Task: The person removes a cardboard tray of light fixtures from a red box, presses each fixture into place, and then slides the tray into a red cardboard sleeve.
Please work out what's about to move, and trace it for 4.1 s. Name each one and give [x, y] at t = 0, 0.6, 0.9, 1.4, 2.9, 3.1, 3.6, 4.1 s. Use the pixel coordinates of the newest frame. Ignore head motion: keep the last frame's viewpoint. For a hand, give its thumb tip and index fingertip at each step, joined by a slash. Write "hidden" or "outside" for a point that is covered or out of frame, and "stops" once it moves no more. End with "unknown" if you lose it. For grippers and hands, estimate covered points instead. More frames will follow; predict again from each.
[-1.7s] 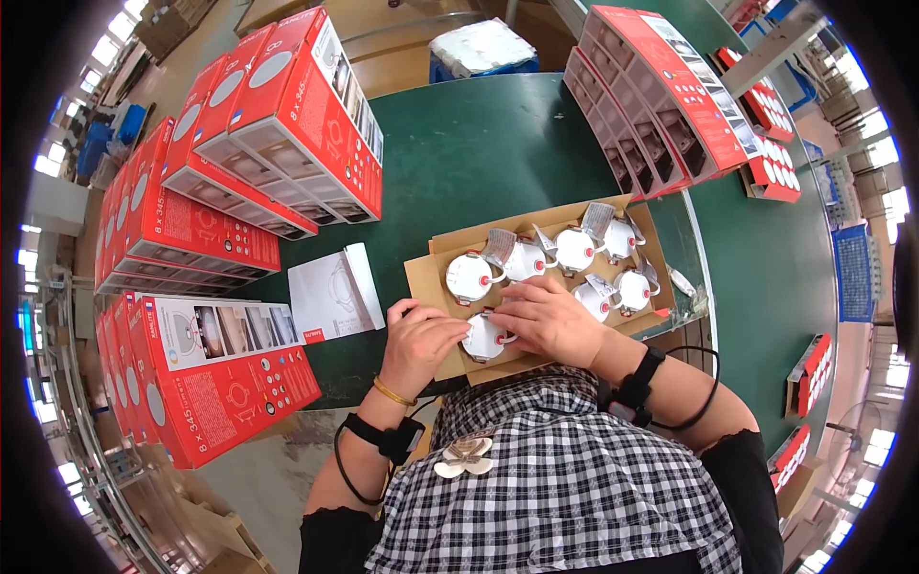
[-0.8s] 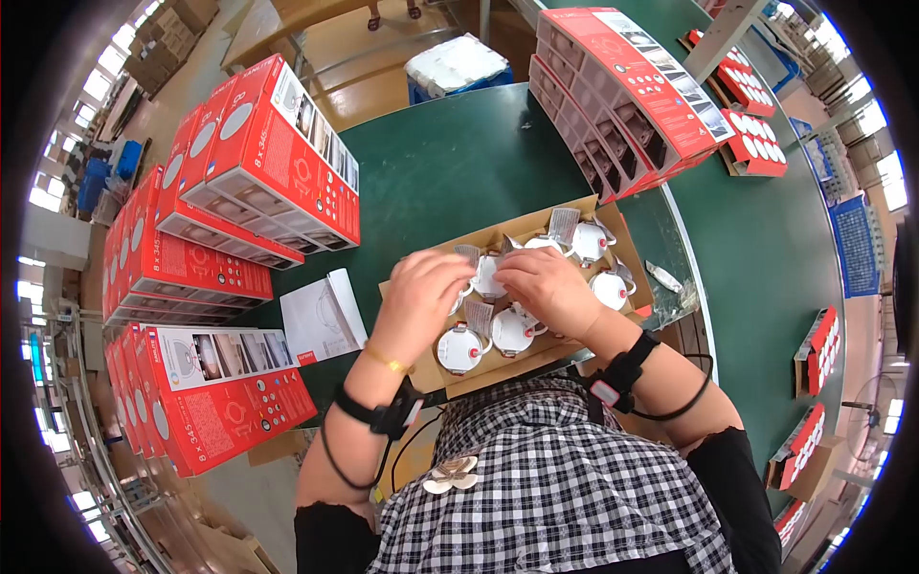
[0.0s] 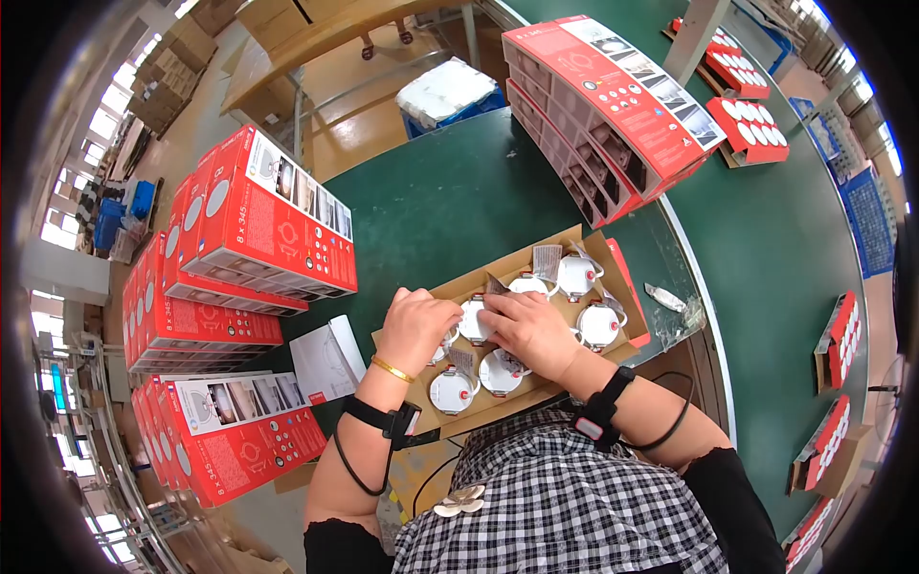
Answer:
left hand: [459, 319]/[455, 316] [470, 333]/[470, 326] [481, 373]/[482, 367] [482, 372]/[479, 370] [509, 296]/[507, 295] [510, 295]/[509, 294] [514, 297]/[514, 292] [537, 337]/[537, 332]
right hand: [495, 339]/[488, 319] [505, 358]/[494, 342] [521, 380]/[512, 364] [520, 387]/[508, 363] [547, 314]/[542, 292] [545, 316]/[540, 291] [547, 317]/[542, 291] [608, 311]/[607, 294]

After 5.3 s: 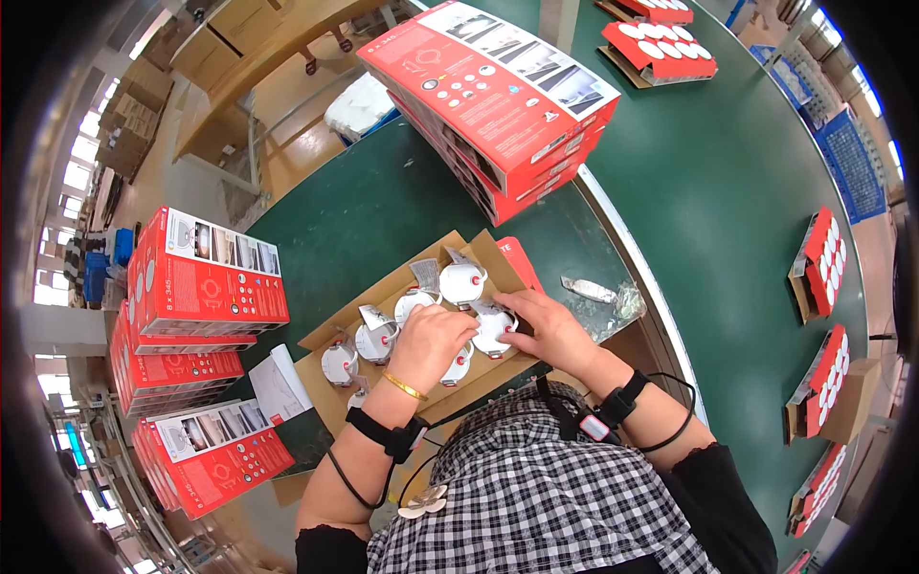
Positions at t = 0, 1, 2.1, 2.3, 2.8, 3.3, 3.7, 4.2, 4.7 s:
red cardboard tray of eight white light fixtures: [419, 339] [419, 339] [411, 343] [406, 337] [348, 299] [422, 307] [616, 255] [675, 263] [626, 326]
red Xanlite cardboard sleeve with window: hidden hidden hidden hidden [439, 338] [439, 338] [423, 316] [401, 316] [378, 332]
left hand: [475, 337]/[472, 330] [460, 342]/[461, 330] [376, 433]/[332, 396] [374, 440]/[330, 399] [235, 390]/[256, 380] [254, 333]/[273, 327] [482, 381]/[469, 345] [528, 379]/[511, 345] [477, 422]/[464, 408]
right hand: [504, 341]/[497, 299] [509, 337]/[503, 289] [507, 316]/[473, 266] [499, 298]/[462, 256] [436, 283]/[427, 242] [527, 320]/[508, 310] [718, 344]/[694, 331] [764, 321]/[739, 306] [720, 335]/[699, 329]

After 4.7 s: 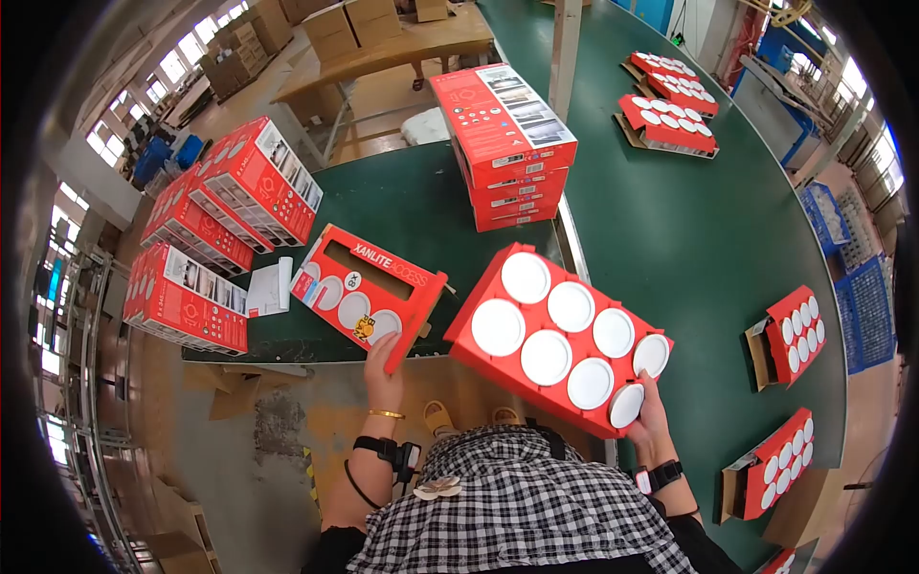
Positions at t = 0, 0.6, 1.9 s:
red cardboard tray of eight white light fixtures: [560, 342] [501, 376] [502, 362]
red Xanlite cardboard sleeve with window: [368, 291] [366, 291] [356, 325]
left hand: [401, 355]/[395, 335] [380, 351]/[377, 338] [411, 369]/[411, 353]
right hand: [644, 369]/[627, 362] [586, 373]/[570, 372] [579, 366]/[574, 358]

